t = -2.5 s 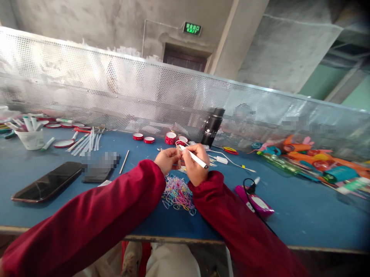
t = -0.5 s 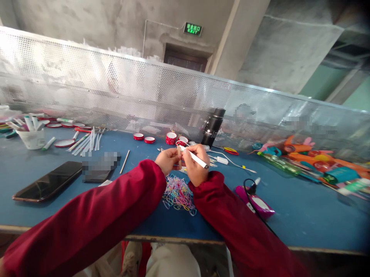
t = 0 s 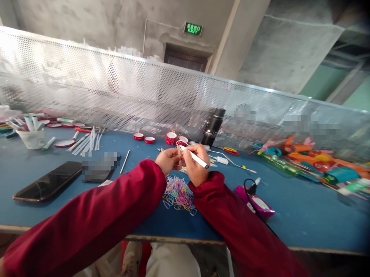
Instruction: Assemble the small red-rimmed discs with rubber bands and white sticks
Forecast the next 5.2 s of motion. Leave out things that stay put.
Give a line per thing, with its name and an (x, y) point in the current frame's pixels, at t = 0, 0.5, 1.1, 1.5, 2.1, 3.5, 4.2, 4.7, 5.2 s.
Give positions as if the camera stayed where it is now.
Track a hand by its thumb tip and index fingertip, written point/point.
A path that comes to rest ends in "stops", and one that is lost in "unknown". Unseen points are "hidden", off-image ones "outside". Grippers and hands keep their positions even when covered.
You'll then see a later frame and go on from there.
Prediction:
right hand: (186, 150)/(187, 151) (188, 148)/(189, 144) (186, 149)/(186, 148) (186, 149)/(187, 148) (186, 149)/(185, 149) (184, 151)/(186, 154) stops

